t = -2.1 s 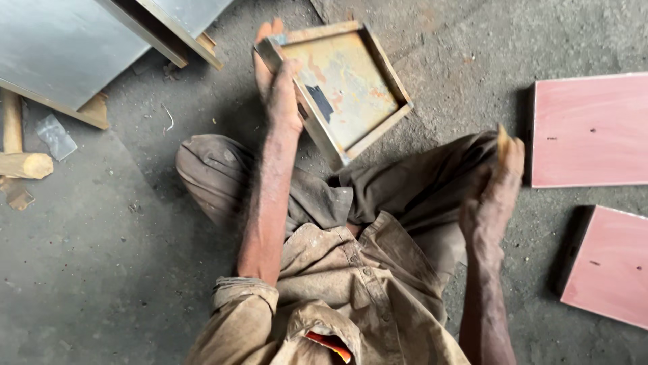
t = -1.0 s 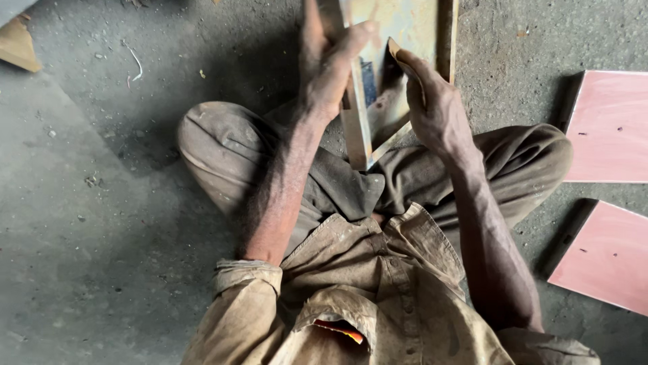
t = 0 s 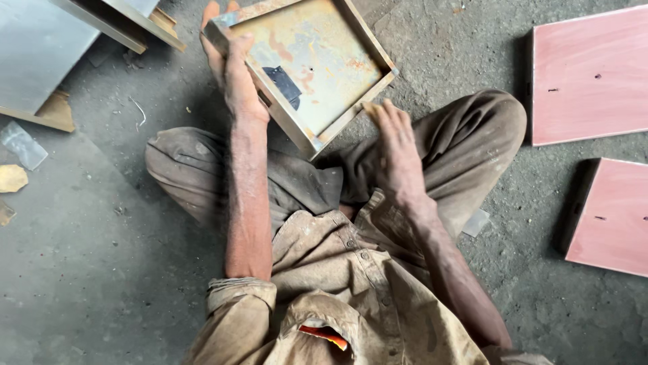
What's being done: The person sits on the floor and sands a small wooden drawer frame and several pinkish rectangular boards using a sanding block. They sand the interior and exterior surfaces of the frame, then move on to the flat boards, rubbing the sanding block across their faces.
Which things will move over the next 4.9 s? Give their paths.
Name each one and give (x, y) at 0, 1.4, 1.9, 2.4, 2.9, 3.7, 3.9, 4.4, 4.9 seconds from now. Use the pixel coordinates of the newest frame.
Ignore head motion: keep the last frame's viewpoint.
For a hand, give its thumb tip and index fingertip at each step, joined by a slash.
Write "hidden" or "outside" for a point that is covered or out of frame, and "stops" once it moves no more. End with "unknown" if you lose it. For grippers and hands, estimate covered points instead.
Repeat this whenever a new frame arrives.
shallow square drawer frame: (306, 66) (319, 84) (321, 92) (322, 85) (329, 75) (347, 51) (358, 44) (353, 62) (365, 38)
piece of brown sandpaper: (371, 112) (380, 76) (384, 76) (308, 129) (360, 103) (311, 118) (314, 68) (319, 129) (301, 32)
left hand: (249, 42)/(211, 2) (236, 65)/(236, 55) (228, 67)/(232, 55) (232, 72)/(237, 59) unknown
right hand: (385, 147)/(378, 111) (384, 114)/(358, 107) (376, 119)/(376, 93) (337, 138)/(333, 109) (364, 129)/(357, 103) (315, 132)/(310, 81) (316, 110)/(317, 65) (324, 137)/(322, 92) (322, 117)/(327, 69)

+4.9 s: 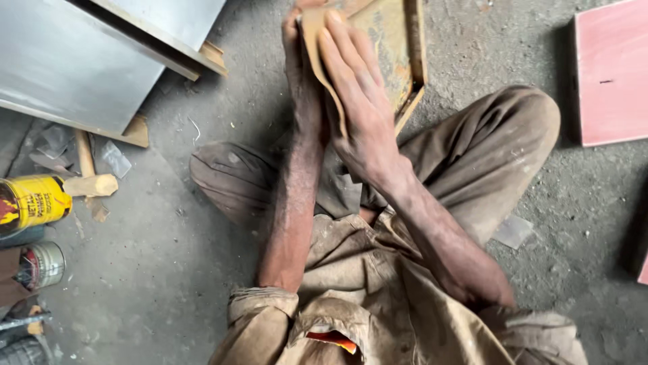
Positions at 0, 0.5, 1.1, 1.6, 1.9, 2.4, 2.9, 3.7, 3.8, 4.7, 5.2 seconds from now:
shallow square drawer frame: (383, 53) (366, 59) (333, 74) (322, 75) (325, 76) (325, 74) (327, 77) (345, 71) (343, 70) (335, 76) (335, 78)
piece of brown sandpaper: (317, 56) (331, 118) (423, 73) (394, 18) (425, 75) (434, 83) (426, 69) (306, 37) (298, 35) (359, 1) (363, 3)
left hand: (314, 54)/(307, 23) (288, 44)/(300, 20) (277, 48)/(255, 20) (273, 52)/(261, 34) (277, 57)/(263, 40) (279, 58)/(265, 40) (282, 61)/(265, 41) (273, 55)/(280, 47) (270, 56)/(278, 46) (263, 59)/(275, 50) (261, 63)/(275, 55)
right hand: (342, 130)/(340, 86) (339, 143)/(333, 98) (422, 95)/(428, 71) (389, 34)/(397, 13) (421, 85)/(424, 64) (432, 94)/(431, 73) (428, 74)/(427, 56) (328, 69)/(318, 43) (320, 64)/(304, 41) (361, 39)/(347, 12) (364, 43)/(359, 22)

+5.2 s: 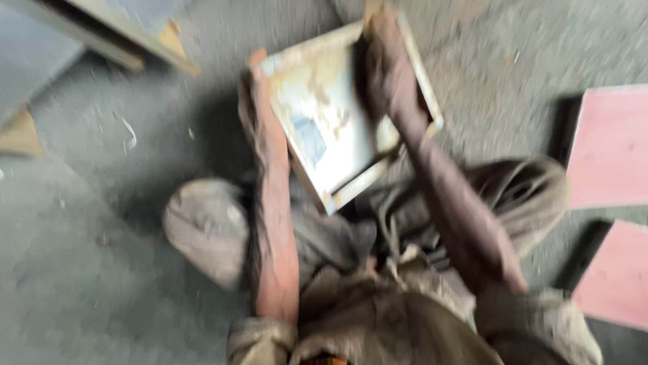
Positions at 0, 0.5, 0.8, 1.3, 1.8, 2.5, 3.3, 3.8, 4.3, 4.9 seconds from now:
shallow square drawer frame: (346, 109) (357, 101) (360, 102) (354, 105) (348, 111) (398, 114) (480, 151) (473, 139) (450, 144) (481, 157)
piece of brown sandpaper: (377, 12) (297, 53) (281, 44) (327, 27) (371, 17) (490, 106) hidden hidden (409, 140) (462, 94)
left hand: (254, 76)/(263, 58) (244, 76)/(264, 52) (246, 79)/(269, 53) (247, 75)/(271, 46) (246, 77)/(267, 50) (366, 112)/(344, 50) (493, 167)/(516, 103) (478, 164)/(492, 79) (459, 140)/(458, 63) (441, 189)/(461, 123)
right hand: (369, 61)/(366, 33) (318, 90)/(300, 62) (304, 87)/(293, 57) (324, 72)/(316, 37) (387, 45)/(383, 21) (499, 123)/(487, 98) (399, 188)/(399, 170) (392, 180)/(388, 176) (423, 167)/(405, 141) (490, 76)/(481, 58)

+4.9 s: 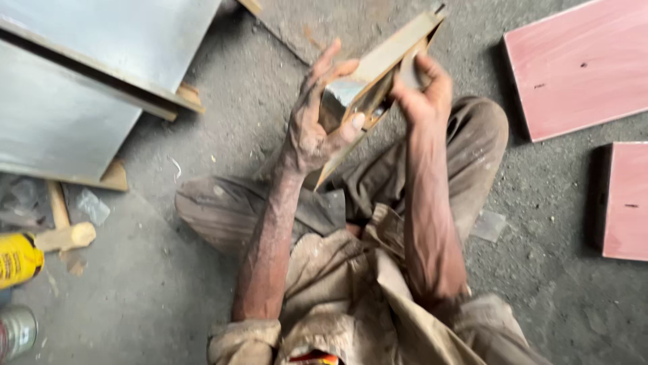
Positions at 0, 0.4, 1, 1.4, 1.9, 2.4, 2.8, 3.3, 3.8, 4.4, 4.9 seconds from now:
shallow square drawer frame: (375, 86) (379, 77) (388, 89) (381, 91) (364, 101) (358, 104) (350, 100) (346, 90) (338, 95) (341, 100) (336, 96)
piece of brown sandpaper: (410, 69) (383, 102) (407, 75) (383, 115) hidden hidden hidden hidden hidden hidden (350, 116)
left hand: (356, 123)/(346, 65) (368, 121)/(342, 57) (367, 128)/(350, 75) (364, 126)/(337, 72) (349, 124)/(324, 77) (335, 133)/(307, 81) (326, 126)/(299, 80) (317, 111)/(292, 67) (308, 105)/(284, 64) (314, 124)/(292, 82) (300, 124)/(279, 82)
right hand: (423, 46)/(414, 36) (399, 76)/(390, 64) (415, 55)/(403, 49) (382, 117)/(376, 101) (377, 62)/(384, 40) (378, 71)/(387, 48) (367, 71)/(376, 47) (339, 96)/(335, 69) (341, 88)/(340, 51) (359, 81)/(375, 63) (345, 109)/(362, 92)

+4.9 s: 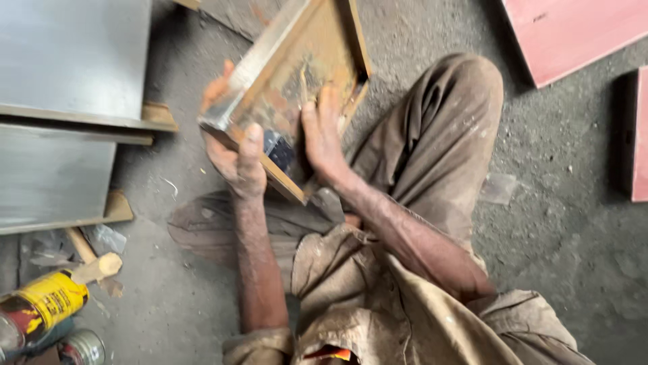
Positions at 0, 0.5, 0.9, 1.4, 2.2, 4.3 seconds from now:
shallow square drawer frame: (292, 91) (287, 98) (286, 93) (281, 92) (285, 88) (308, 91)
piece of brown sandpaper: (326, 93) (334, 84) (340, 77) hidden hidden (369, 64)
left hand: (259, 133)/(225, 92) (245, 138)/(208, 97) (239, 142)/(198, 97) (238, 137)/(199, 96) (244, 106)/(223, 79) (251, 67)/(253, 81)
right hand: (318, 88)/(333, 63) (325, 75)/(343, 71) (319, 78)/(337, 67) (315, 83)/(332, 66) (311, 80)/(283, 60) (360, 120)/(350, 79)

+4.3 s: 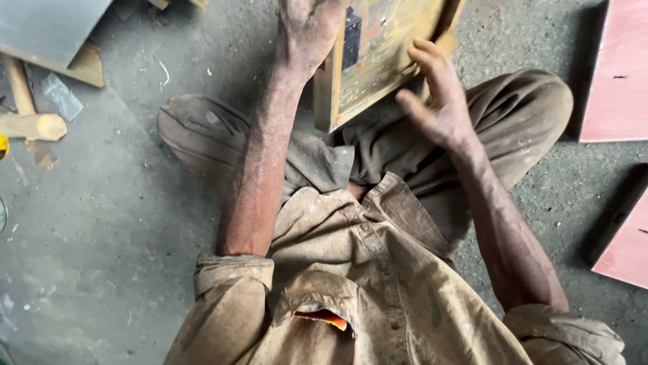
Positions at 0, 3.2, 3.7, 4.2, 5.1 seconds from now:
shallow square drawer frame: (383, 43) hidden (378, 29) (375, 19) (389, 37)
piece of brown sandpaper: (441, 49) (416, 39) (385, 35) outside hidden
right hand: (402, 101)/(416, 55) (417, 70)/(406, 46) (379, 65)/(384, 25) (384, 34)/outside outside

